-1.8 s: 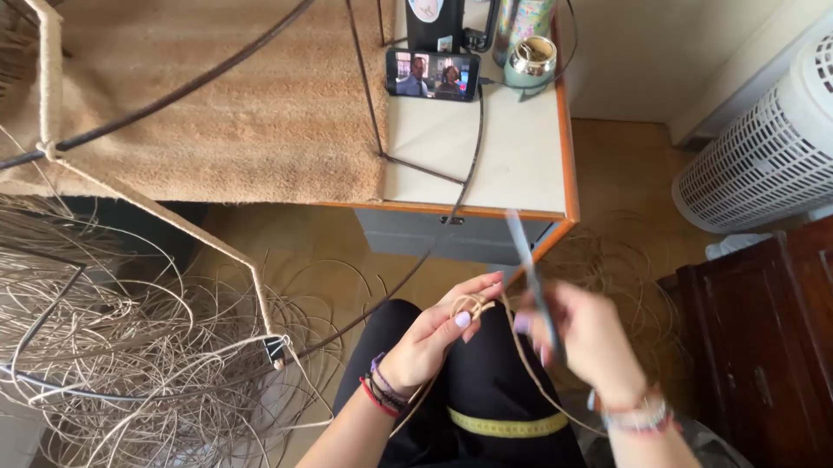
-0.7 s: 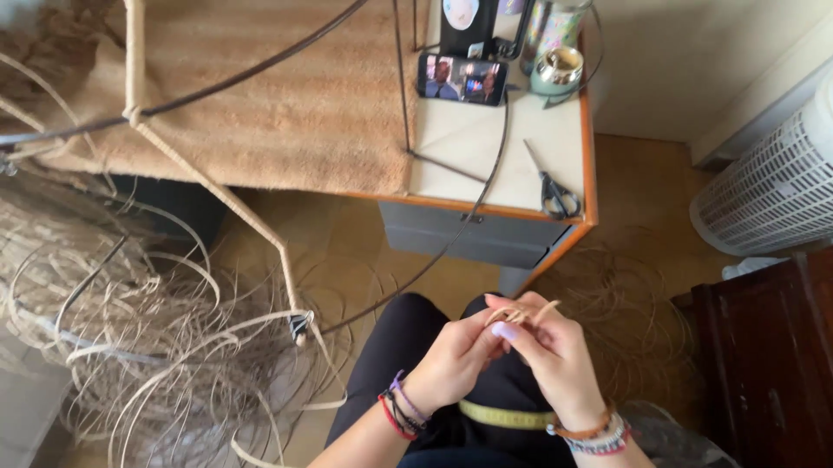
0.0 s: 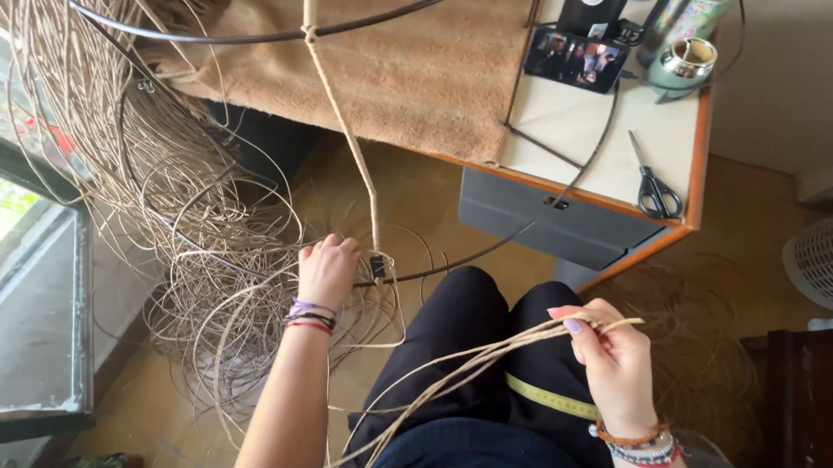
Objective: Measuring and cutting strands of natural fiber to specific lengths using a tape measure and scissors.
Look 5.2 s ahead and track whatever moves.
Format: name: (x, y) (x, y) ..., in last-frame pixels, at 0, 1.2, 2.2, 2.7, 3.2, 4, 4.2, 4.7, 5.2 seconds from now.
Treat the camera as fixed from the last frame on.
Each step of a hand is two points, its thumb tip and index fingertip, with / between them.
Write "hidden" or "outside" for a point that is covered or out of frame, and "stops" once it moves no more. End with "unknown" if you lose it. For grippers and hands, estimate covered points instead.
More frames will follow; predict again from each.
bunch of tan fiber strands: (501, 348) (539, 333) (583, 248) (629, 311) (607, 344) (612, 338) (629, 327) (612, 331) (592, 292)
left hand: (358, 252)/(356, 253) (502, 345)/(540, 269) (626, 300)/(629, 295) (646, 315)/(672, 308) (627, 318)/(641, 331) (607, 351)/(637, 288) (590, 338)/(593, 344) (597, 381)/(607, 287) (470, 312)/(464, 316)
right hand: (572, 320)/(553, 314) (607, 322)/(589, 317) (674, 318)/(661, 278) (624, 334)/(608, 351) (605, 348)/(614, 384) (642, 354)/(629, 359) (643, 340)/(635, 342) (641, 347)/(643, 345) (725, 334)/(717, 328)

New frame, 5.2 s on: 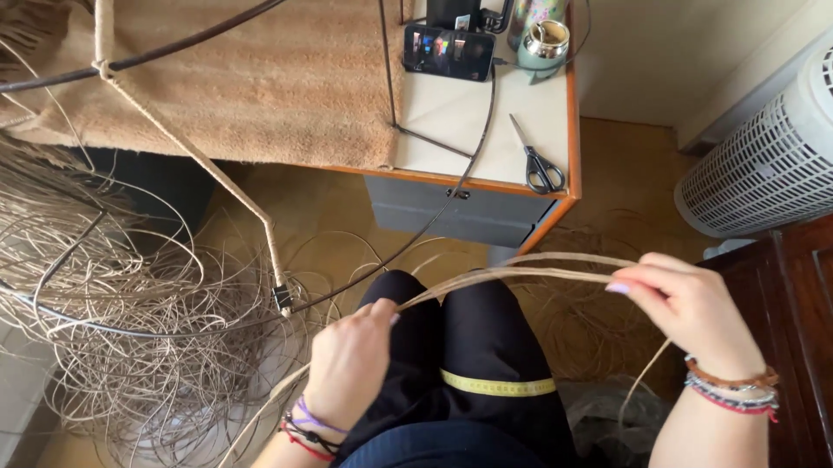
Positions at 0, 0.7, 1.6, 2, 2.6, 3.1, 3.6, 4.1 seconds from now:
bunch of tan fiber strands: (501, 273) (508, 305) (529, 304) (522, 328) (512, 320) (532, 317) (502, 300) (532, 299)
left hand: (392, 318)/(387, 323) (436, 328)/(432, 283) (451, 331)/(464, 326) (522, 364)/(514, 283) (509, 339)/(497, 279) (536, 319)/(521, 316) (404, 316)/(403, 297) (437, 311)/(433, 312)
right hand: (618, 288)/(612, 283) (595, 311)/(590, 313) (618, 307)/(604, 309) (540, 334)/(544, 334) (535, 324)/(537, 323) (534, 322)/(544, 329) (604, 309)/(598, 309) (643, 310)/(632, 310)

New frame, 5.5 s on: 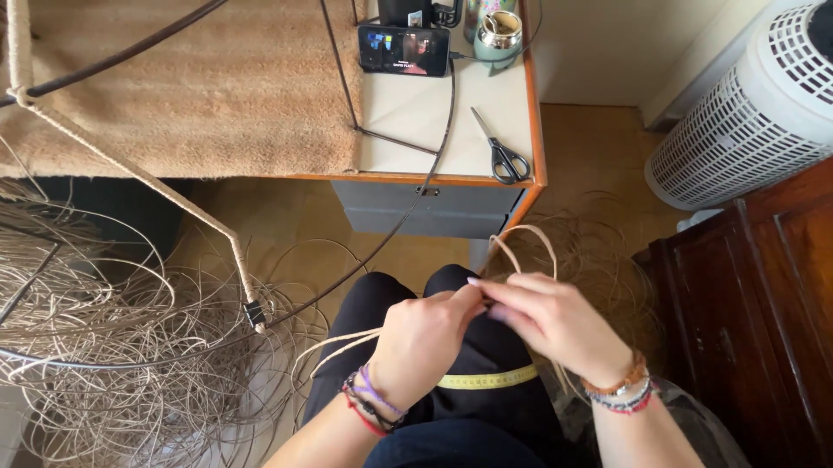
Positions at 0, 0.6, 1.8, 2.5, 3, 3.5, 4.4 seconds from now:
bunch of tan fiber strands: (487, 299) (494, 312) (464, 298) (493, 308) (379, 348) (465, 302) (462, 301)
left hand: (479, 302)/(470, 306) (474, 349)/(461, 283) (409, 315)/(402, 320) (465, 326)/(456, 328) (488, 353)/(484, 276) (363, 332)/(371, 290) (410, 328)/(401, 284)
right hand: (494, 315)/(477, 282) (533, 312)/(528, 306) (529, 310)/(512, 294) (528, 312)/(521, 306) (492, 324)/(493, 319) (551, 299)/(550, 299) (525, 301)/(523, 303)

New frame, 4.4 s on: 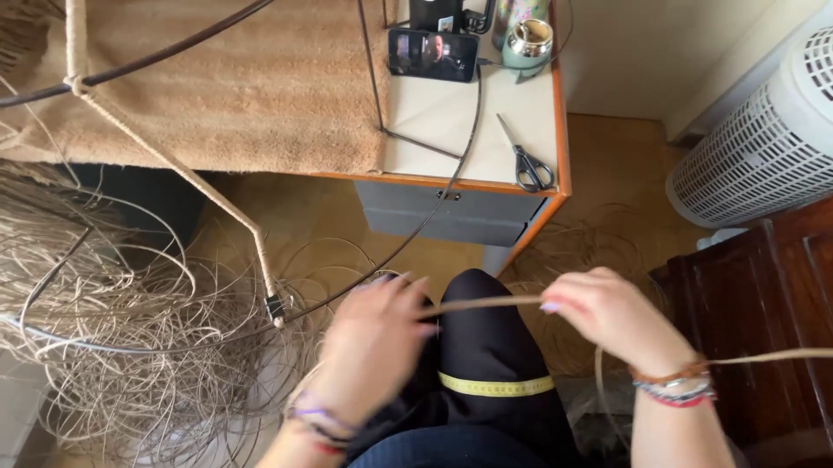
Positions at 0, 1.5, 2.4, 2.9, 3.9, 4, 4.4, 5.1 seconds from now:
bunch of tan fiber strands: (484, 303) (473, 304) (494, 279) (477, 311) (460, 277) (465, 298) (477, 299) (483, 307)
left hand: (431, 326)/(424, 282) (421, 308)/(411, 317) (403, 300)/(389, 308) (445, 318)/(426, 327) (332, 318)/(320, 328) (391, 323)/(379, 285) (392, 312)/(383, 315) (420, 326)/(411, 329)
right hand: (547, 306)/(545, 308) (540, 309)/(514, 298) (630, 273)/(646, 281) (523, 318)/(517, 313) (588, 292)/(590, 289) (546, 303)/(544, 303) (563, 307)/(562, 301) (547, 305)/(573, 313)

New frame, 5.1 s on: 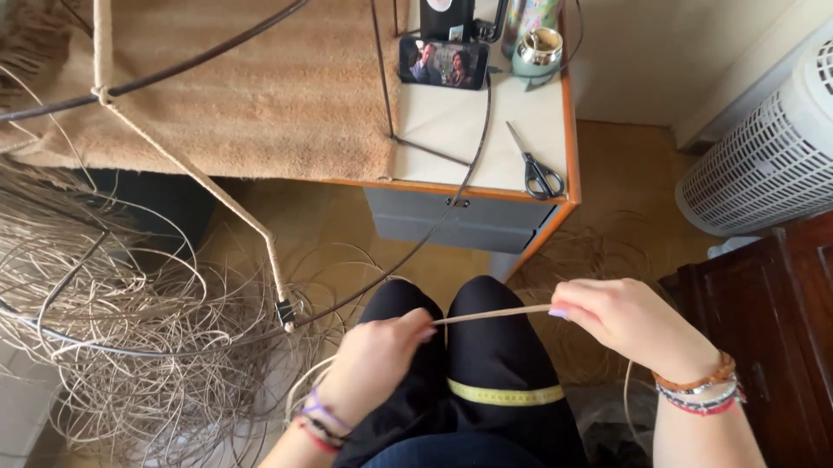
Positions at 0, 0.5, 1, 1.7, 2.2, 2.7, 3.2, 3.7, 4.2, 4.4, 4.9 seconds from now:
black-handled scissors: (531, 164) (531, 164) (531, 165) (552, 295) (542, 302) (548, 290) (551, 211) (528, 160) stops
bunch of tan fiber strands: (492, 313) (398, 320) (505, 240) (499, 249) (514, 282) (519, 287) (501, 251) (500, 230) (520, 243) (523, 249) (522, 262)
left hand: (429, 332)/(419, 335) (514, 320)/(512, 260) (485, 253)/(491, 263) (483, 259)/(492, 285) (500, 290)/(503, 324) (511, 293)/(505, 328) (495, 263)/(502, 287) (496, 239)/(508, 263) (515, 253)/(537, 252) (524, 262)/(548, 260) (528, 271)/(548, 280)
right hand: (557, 312)/(582, 320) (519, 298)/(518, 296) (546, 197)/(553, 169) (552, 328)/(534, 331) (528, 341)/(525, 321) (554, 324)/(512, 332) (533, 244)/(559, 248) (534, 181)/(536, 171) (532, 277)/(516, 272) (529, 284)/(511, 272) (530, 291)/(510, 277)

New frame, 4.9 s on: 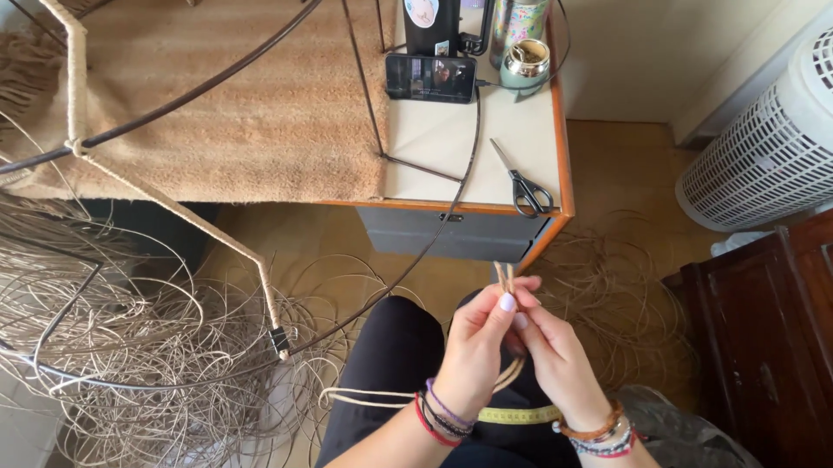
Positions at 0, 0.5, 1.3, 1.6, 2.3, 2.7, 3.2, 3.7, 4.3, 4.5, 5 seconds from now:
bunch of tan fiber strands: (506, 286) (500, 303) (500, 302) (433, 318) (407, 337) (497, 285) (516, 283) (533, 305) (539, 297) (529, 279) (523, 283)
left hand: (511, 297)/(532, 306) (377, 255)/(402, 252) (360, 297)/(372, 306) (539, 360)/(544, 288) (548, 345)/(544, 281) (357, 308)/(365, 311) (383, 299)/(402, 285) (463, 325)/(479, 313) (439, 308)/(437, 305) (424, 283)/(435, 262) (373, 268)/(359, 279)
right hand: (517, 314)/(497, 299) (598, 328)/(597, 344) (629, 314)/(636, 331) (546, 341)/(548, 339) (545, 334)/(539, 322) (633, 314)/(633, 318) (652, 316)/(650, 315) (615, 331)/(615, 331) (648, 335)/(651, 341) (647, 333)/(646, 333) (686, 339)/(688, 352)

